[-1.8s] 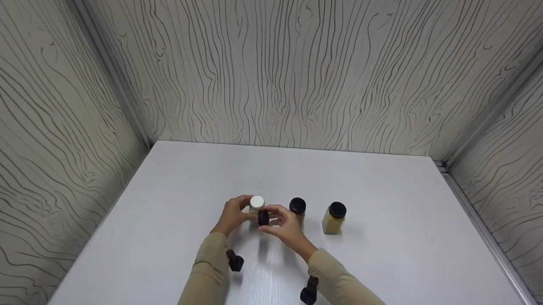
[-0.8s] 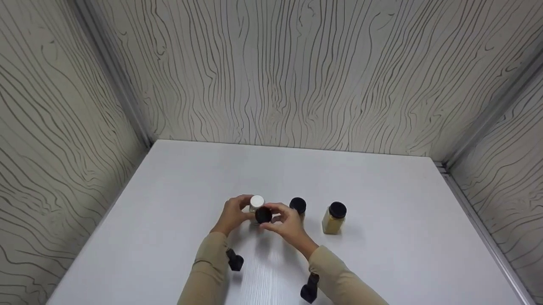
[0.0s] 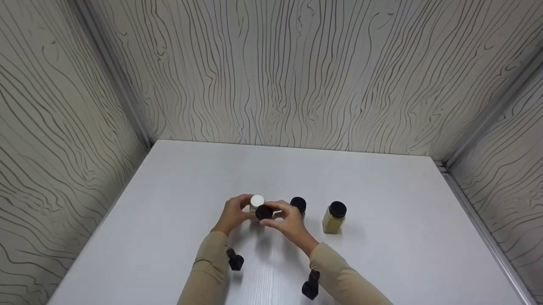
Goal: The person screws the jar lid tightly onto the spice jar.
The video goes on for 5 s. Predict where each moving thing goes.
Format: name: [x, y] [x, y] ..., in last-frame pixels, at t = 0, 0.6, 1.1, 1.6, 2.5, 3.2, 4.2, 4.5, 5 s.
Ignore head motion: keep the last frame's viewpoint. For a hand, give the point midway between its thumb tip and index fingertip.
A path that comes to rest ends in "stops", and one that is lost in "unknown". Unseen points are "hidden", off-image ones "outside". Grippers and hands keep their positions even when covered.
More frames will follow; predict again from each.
black round jar lid: [265, 213] [265, 210] [264, 207] [263, 201] [259, 199] stops
right hand: [269, 219] [270, 216] [269, 213] [268, 208] [264, 205] stops

